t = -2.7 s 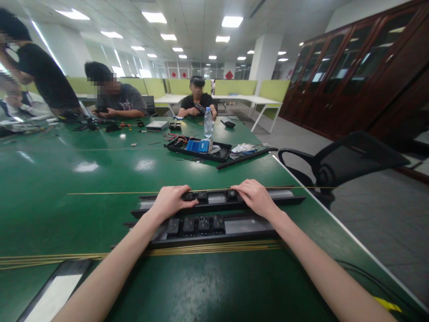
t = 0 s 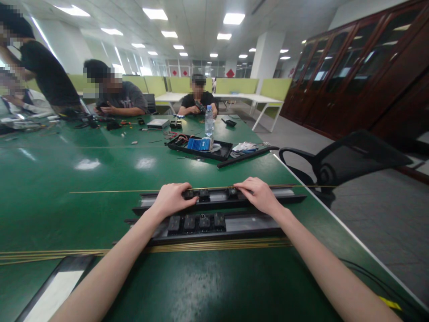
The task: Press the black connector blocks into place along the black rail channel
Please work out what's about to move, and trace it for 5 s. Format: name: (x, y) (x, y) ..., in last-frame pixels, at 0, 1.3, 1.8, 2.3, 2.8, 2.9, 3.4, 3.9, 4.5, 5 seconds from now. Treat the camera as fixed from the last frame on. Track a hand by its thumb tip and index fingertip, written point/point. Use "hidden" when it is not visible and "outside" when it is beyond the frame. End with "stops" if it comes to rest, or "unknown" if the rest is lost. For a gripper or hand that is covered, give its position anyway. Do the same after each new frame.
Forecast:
right hand: (240, 188)/(234, 187) (248, 187)/(242, 187) (253, 186)/(250, 187) (257, 186)/(254, 186) (260, 186)/(259, 186) (261, 186)/(260, 186) (265, 186)/(264, 186) (269, 185)/(269, 187) (273, 185)/(273, 186) (277, 185)/(277, 186)

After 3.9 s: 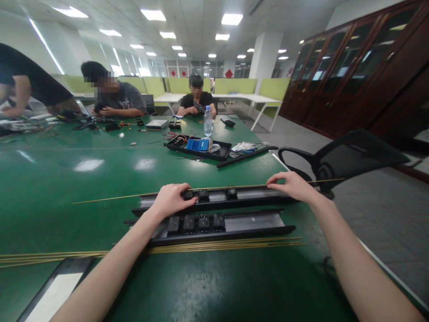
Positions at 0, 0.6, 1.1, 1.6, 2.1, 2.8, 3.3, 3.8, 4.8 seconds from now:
right hand: (268, 185)/(267, 186) (272, 184)/(272, 186) (276, 185)/(275, 185) (278, 184)/(277, 184) (281, 179)/(278, 177) (258, 179)/(245, 173) (239, 188)/(231, 188) stops

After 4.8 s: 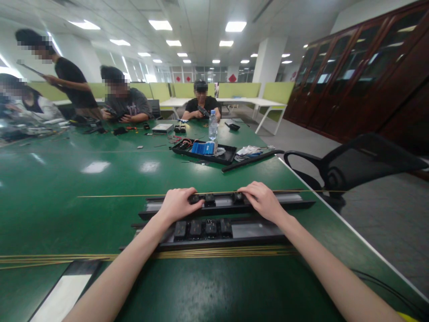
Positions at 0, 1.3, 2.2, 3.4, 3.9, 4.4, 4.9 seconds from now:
right hand: (245, 192)/(238, 192) (250, 192)/(245, 192) (258, 191)/(254, 192) (272, 190)/(270, 192) (279, 190)/(277, 191) (285, 190)/(283, 191) (290, 190)/(289, 190)

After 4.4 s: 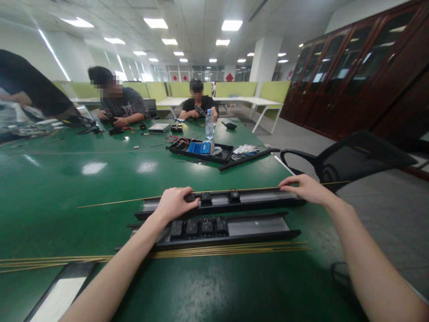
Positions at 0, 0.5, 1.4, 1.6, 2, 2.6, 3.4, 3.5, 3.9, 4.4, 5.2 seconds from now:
right hand: (280, 188)/(279, 188) (285, 188)/(284, 188) (274, 175)/(265, 169) (255, 184)/(246, 176) (244, 192)/(232, 191) (243, 192)/(233, 191) (244, 192)/(233, 191) (244, 192)/(233, 191) (243, 192)/(233, 191) (243, 192)/(233, 191) (247, 190)/(243, 191)

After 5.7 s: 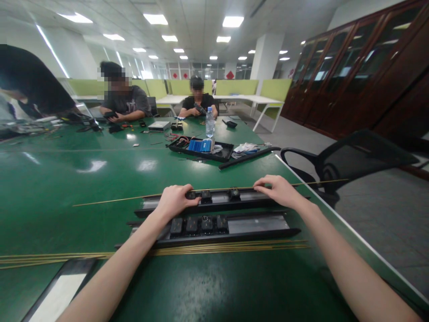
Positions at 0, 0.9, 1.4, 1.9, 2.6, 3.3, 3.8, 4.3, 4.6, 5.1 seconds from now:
right hand: (255, 187)/(253, 189) (262, 186)/(268, 189) (267, 186)/(273, 189) (270, 186)/(275, 189) (274, 186)/(280, 188) (276, 173)/(273, 171) (243, 188)/(238, 184) (239, 188)/(239, 192) (238, 187)/(244, 194) (238, 188)/(248, 193)

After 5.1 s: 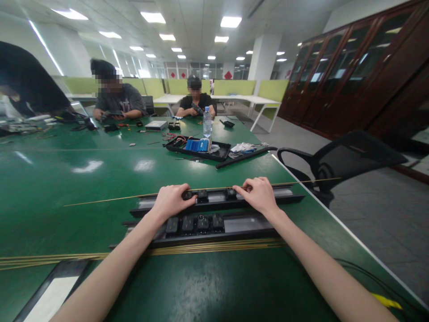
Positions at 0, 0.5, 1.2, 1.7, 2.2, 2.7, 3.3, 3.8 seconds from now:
right hand: (234, 187)/(244, 192) (234, 187)/(244, 191) (234, 187)/(243, 191) (237, 187)/(246, 190) (244, 186)/(251, 189) (247, 185)/(253, 189) (253, 186)/(259, 189) (256, 186)/(264, 188)

